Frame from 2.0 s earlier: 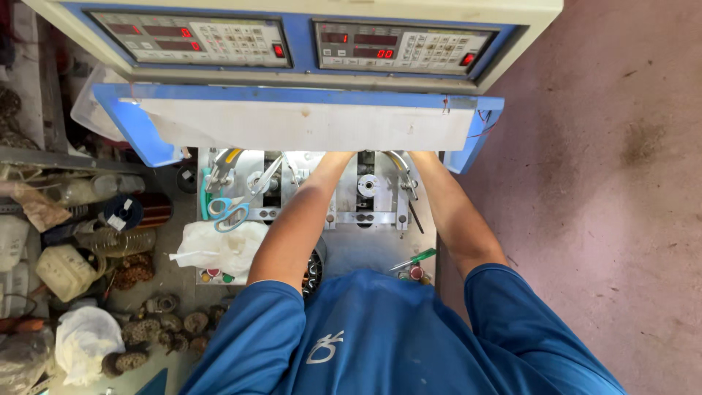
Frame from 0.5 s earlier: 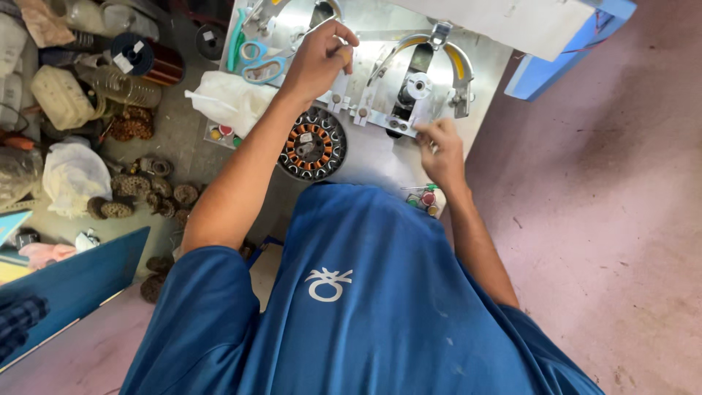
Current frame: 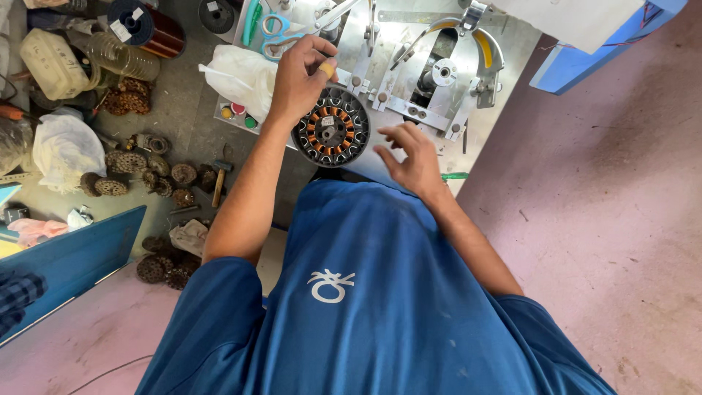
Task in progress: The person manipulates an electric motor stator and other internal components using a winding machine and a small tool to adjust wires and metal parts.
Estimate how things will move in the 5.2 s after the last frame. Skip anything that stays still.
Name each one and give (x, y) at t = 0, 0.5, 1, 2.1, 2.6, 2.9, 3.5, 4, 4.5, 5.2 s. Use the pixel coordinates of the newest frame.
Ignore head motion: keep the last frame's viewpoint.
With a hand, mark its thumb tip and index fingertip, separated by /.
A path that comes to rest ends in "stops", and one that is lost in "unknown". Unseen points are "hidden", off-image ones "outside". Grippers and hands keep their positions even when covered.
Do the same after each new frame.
motor stator with copper windings: (330, 128) (375, 144) (455, 76) (446, 71) (443, 77) (445, 77) (433, 77) stops
left hand: (333, 63)/(332, 54) (322, 60)/(327, 54) (319, 64)/(324, 57) (330, 60)/(334, 57) (337, 69)/(341, 64) (329, 59)/(334, 54) (312, 58)/(319, 47) (303, 57)/(311, 47) (319, 65)/(329, 56) (325, 63)/(335, 56)
right hand: (376, 150)/(380, 134) (389, 140)/(397, 136) (454, 72)/(460, 69) (468, 48)/(477, 38) (463, 40)/(464, 42) (472, 39)/(472, 43) (472, 37)/(471, 41) (465, 42)/(466, 49) (468, 41)/(468, 48) (491, 40)/(490, 40)

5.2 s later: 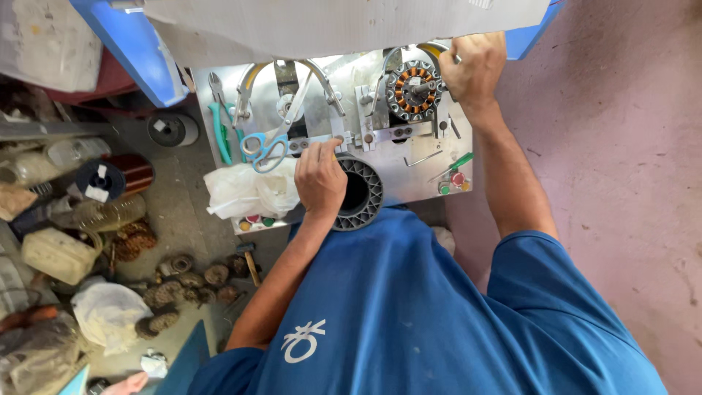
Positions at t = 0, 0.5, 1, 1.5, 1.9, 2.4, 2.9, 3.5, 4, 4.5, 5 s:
left hand: (334, 153)/(339, 143) (332, 149)/(335, 142) (339, 155)/(336, 141) (381, 124)/(341, 89) (466, 164)/(463, 174) (420, 204)/(423, 215) (470, 179)/(477, 150) (459, 196)/(460, 209) (439, 151)/(449, 135) (458, 211)/(481, 204) (466, 190)/(482, 170)
right hand: (460, 50)/(459, 50) (583, 37)/(580, 29) unknown

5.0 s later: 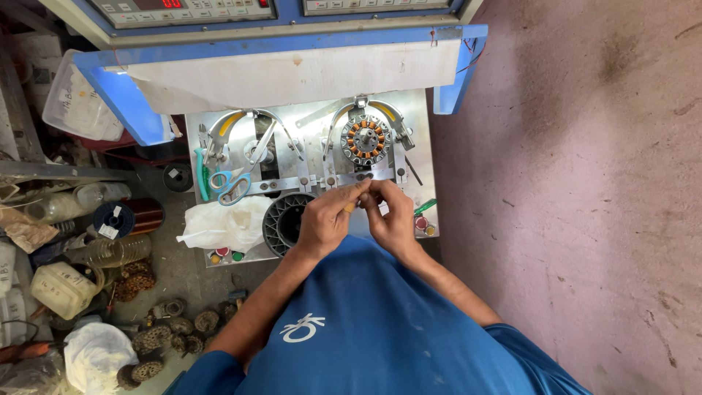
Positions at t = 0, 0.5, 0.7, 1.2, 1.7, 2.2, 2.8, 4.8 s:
left hand: (354, 199)/(363, 180) (354, 223)/(351, 219) (351, 227)/(351, 220) (352, 201)/(348, 186) (360, 199)/(362, 209) (351, 196)/(355, 192) (324, 167)/(332, 165) (315, 114)/(311, 111)
right hand: (363, 193)/(366, 187) (362, 227)/(342, 207) (366, 229)/(343, 213) (370, 209)/(368, 205) (380, 209)/(370, 199) (368, 194)/(362, 186) (331, 166)/(327, 160) (415, 233)/(413, 217)

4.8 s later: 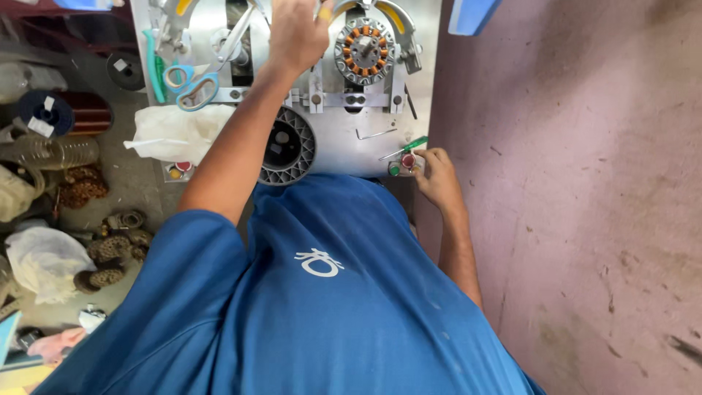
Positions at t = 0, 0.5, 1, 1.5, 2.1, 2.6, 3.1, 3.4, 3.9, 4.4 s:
motor stator with copper windings: (364, 52) (364, 52) (373, 48) (370, 43) (368, 43) (370, 36) (369, 30) (370, 28) stops
left hand: (330, 5)/(323, 1) (360, 148)/(359, 145) (382, 85)/(339, 40) (388, 70)/(343, 25) (391, 70)/(342, 31) (391, 70)/(342, 33) (387, 59)/(341, 24) (388, 56)/(342, 20) (387, 53)/(342, 16) (379, 99)/(368, 95)
right hand: (416, 170)/(417, 152) (402, 158)/(417, 153) (400, 170)/(414, 149) (402, 162)/(415, 143) (400, 162)/(416, 145) (410, 153)/(422, 147) (413, 151)/(422, 154) (412, 153)/(420, 157) (412, 150)/(419, 148) (367, 136)/(374, 133)

